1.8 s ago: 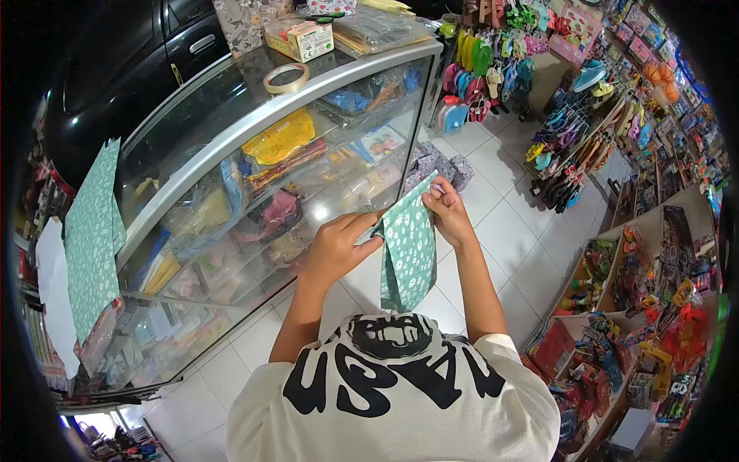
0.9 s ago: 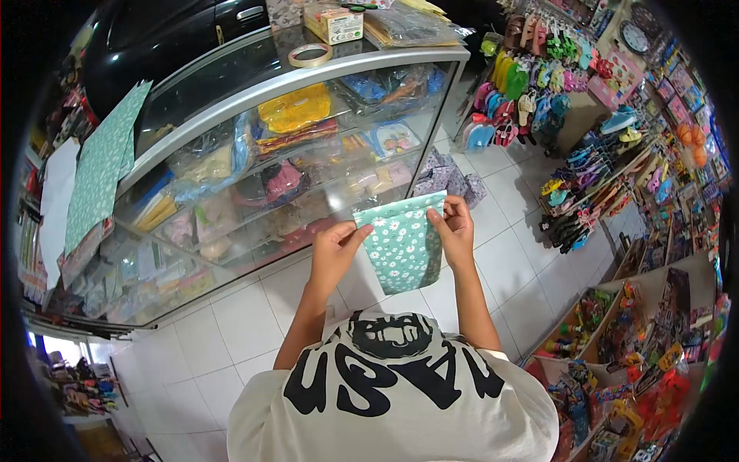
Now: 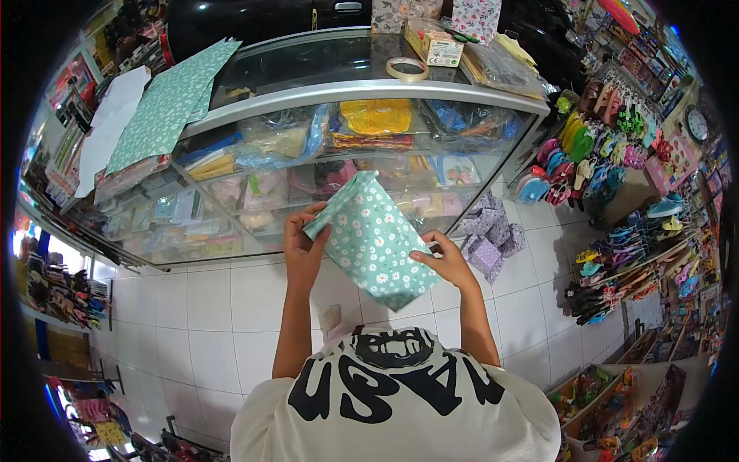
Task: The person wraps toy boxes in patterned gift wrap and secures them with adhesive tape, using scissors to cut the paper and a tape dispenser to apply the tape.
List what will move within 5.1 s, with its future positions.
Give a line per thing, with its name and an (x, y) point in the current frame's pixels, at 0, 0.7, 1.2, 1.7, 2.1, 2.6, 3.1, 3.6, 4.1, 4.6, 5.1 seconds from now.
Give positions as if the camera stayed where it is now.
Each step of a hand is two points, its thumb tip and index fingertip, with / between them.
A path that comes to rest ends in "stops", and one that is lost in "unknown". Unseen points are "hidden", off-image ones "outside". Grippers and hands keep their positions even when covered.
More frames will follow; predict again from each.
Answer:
green daisy-print paper bag: (372, 243) (384, 245) (387, 246) (405, 254) (409, 249) (358, 234) (345, 229) (324, 216) (303, 243) (290, 236) (341, 228)
left hand: (329, 225)/(314, 214) (350, 241)/(351, 224) (376, 271)/(352, 227) (390, 247)/(373, 212) (387, 259)/(373, 204) (349, 282)/(351, 222) (275, 268)/(262, 223) (270, 261)/(253, 217) (240, 270)/(255, 241) (240, 265)/(229, 233) (285, 259)/(285, 228)
right hand: (413, 256)/(419, 245) (388, 293)/(416, 213) (382, 288)/(398, 201) (406, 297)/(393, 219) (416, 305)/(414, 219) (407, 249)/(413, 221) (432, 203)/(417, 199) (387, 194)/(384, 182) (363, 223)/(365, 212) (327, 224)/(333, 208) (383, 210)/(386, 193)

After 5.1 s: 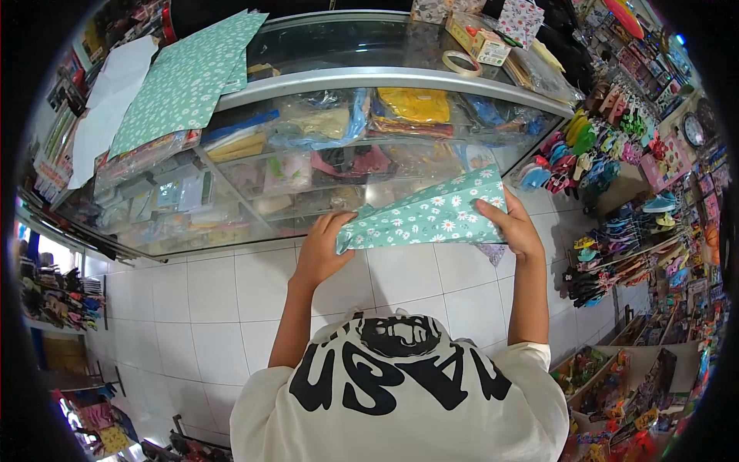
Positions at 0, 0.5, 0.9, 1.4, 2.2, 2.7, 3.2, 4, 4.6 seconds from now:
green daisy-print paper bag: (425, 217) (450, 207) (441, 203) (382, 172) outside (353, 6) (355, 4) (362, 11) (357, 10)
toy box with clear window: (478, 39) (478, 39) (478, 39) (477, 36) (488, 9) (450, 55) (422, 65) (451, 58) (437, 36)
left hand: (352, 249)/(353, 216) (445, 246)/(435, 177) (436, 217)/(407, 172) (367, 189)/(328, 146) (345, 3)/outside (381, 39)/(378, 20) (357, 32)/(372, 19) (359, 38)/(379, 16) (357, 44)/(376, 21)
right hand: (477, 204)/(470, 187) (454, 214)/(447, 192) (503, 104)/(500, 104) (471, 43)/(503, 37) (534, 23)/(519, 19) (476, 82)/(502, 61) (453, 93)/(472, 61) (490, 74)/(493, 39) (417, 60)/(429, 39)

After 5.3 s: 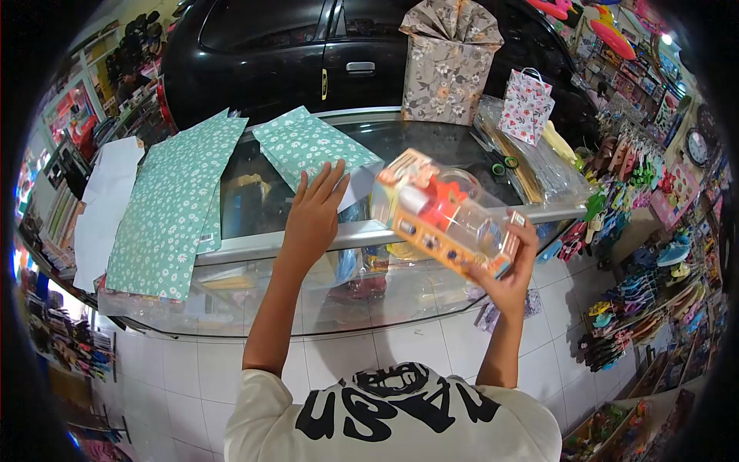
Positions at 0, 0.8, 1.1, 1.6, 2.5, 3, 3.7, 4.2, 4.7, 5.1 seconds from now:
green daisy-print paper bag: (314, 148) (335, 131) (346, 139) (349, 133) (337, 147) (377, 106) (377, 109) (383, 95) (386, 115) (388, 92)
toy box with clear window: (446, 216) (416, 206) (409, 207) (395, 189) (400, 161) (376, 11) hidden hidden hidden hidden
left hand: (328, 207)/(349, 178) (329, 201)/(357, 158) (354, 210)/(380, 171) (338, 199)/(364, 151) (366, 188)/(372, 125) (357, 50)/(350, 27) (343, 50)/(348, 42) (369, 70)/(347, 39) (361, 99)/(332, 55) (367, 107)/(345, 69)
right hand: (468, 266)/(508, 226) (423, 254)/(464, 217) (400, 243)/(437, 206) (386, 216)/(426, 185) (426, 190)/(459, 136) (418, 59)/outside (396, 59)/(404, 11) (410, 39)/(418, 11) (400, 92)/(427, 44) (395, 111)/(416, 61)

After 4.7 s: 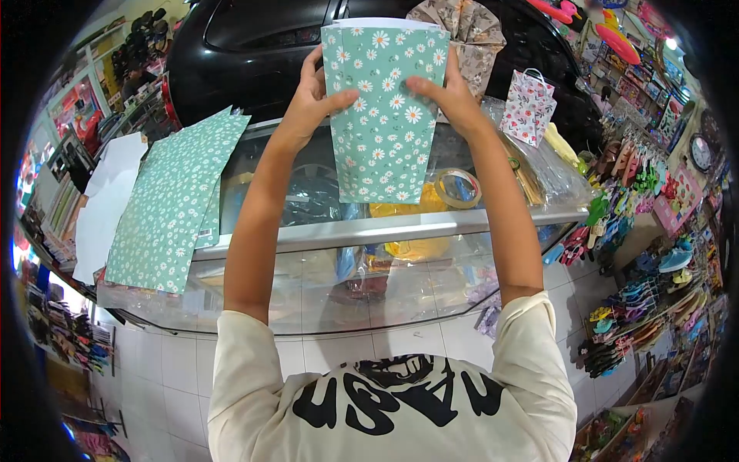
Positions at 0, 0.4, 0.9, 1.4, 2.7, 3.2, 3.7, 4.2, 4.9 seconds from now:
green daisy-print paper bag: (385, 113) (386, 90) (374, 107) (403, 109) (396, 106) (399, 112) (406, 109) (363, 105) (364, 104)
left hand: (359, 96)/(332, 53) (364, 104)/(344, 67) (385, 143)/(340, 99) (358, 170)/(353, 130) (356, 182)/(346, 159) (353, 197)/(348, 187) (351, 192)/(342, 163) (362, 147)/(336, 101) (329, 63)/(330, 47)
right hand: (397, 89)/(426, 43) (392, 108)/(415, 59) (402, 134)/(436, 101) (396, 145)/(439, 110) (416, 135)/(438, 95) (421, 151)/(438, 106) (423, 147)/(448, 106) (375, 172)/(379, 131) (398, 60)/(404, 46)

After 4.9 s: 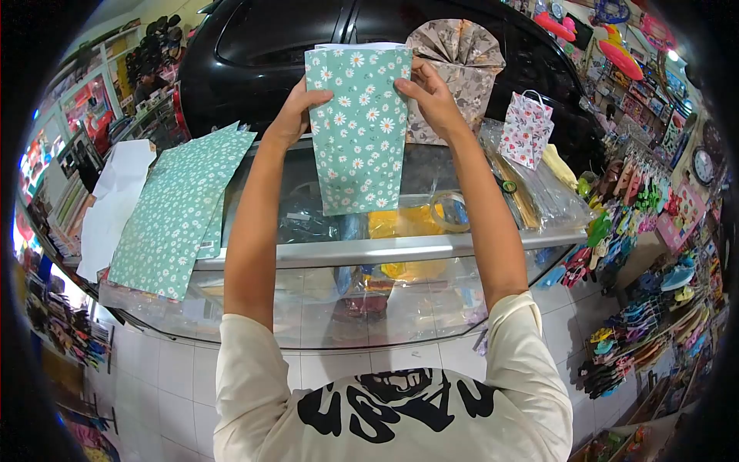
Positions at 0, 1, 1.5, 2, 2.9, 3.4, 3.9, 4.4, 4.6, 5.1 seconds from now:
green daisy-print paper bag: (359, 129) (365, 115) (373, 97) (375, 84) stops
left hand: (327, 88)/(329, 71) (324, 65)/(334, 63) (335, 62)/(342, 59) (358, 70)/(362, 50) (360, 69)/(365, 61) (354, 73)/(365, 64) (353, 71)/(366, 64) (362, 62)/(366, 54) (363, 61)/(366, 54) (357, 66)/(364, 58)
right hand: (392, 86)/(399, 71) (404, 64)/(403, 66) (411, 66)/(419, 58) (411, 67)/(413, 53) (417, 72)/(407, 61) (427, 74)/(410, 63) (430, 71)/(414, 64) (414, 65)/(414, 54) (416, 62)/(414, 54) (418, 74)/(412, 64)

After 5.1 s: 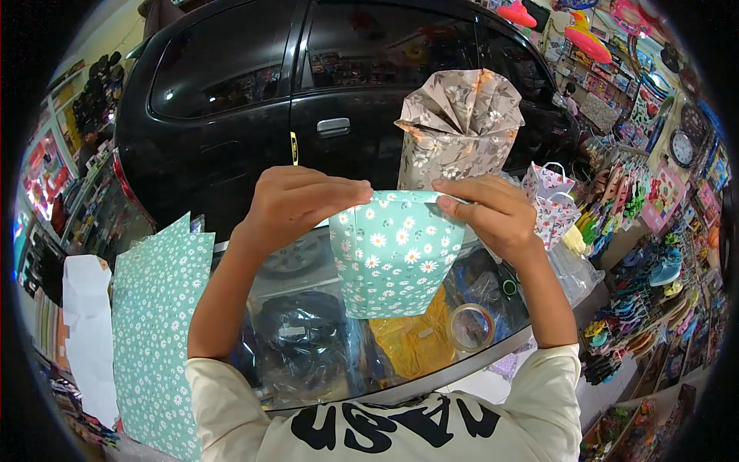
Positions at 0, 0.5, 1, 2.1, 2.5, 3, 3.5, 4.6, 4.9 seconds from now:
green daisy-print paper bag: (395, 253) (396, 253) (396, 254) (392, 251) (393, 256) (390, 252) (389, 250) (394, 282) (394, 282)
roll of clear tape: (471, 327) (471, 327) (471, 327) (471, 327) (471, 327) (471, 327) (471, 327) (446, 398) outside
left hand: (353, 208)/(364, 193) (356, 218)/(368, 186) (359, 205)/(366, 181) (381, 208)/(355, 191) (390, 203)/(378, 189) (374, 199)/(371, 182) (341, 202)/(342, 185) outside/(399, 460) outside
right hand: (451, 214)/(444, 200) (450, 213)/(447, 198) (444, 204)/(437, 193) (437, 191)/(430, 185) (416, 205)/(424, 191) (416, 199)/(418, 184) (443, 190)/(442, 180) (460, 428)/(463, 421) outside

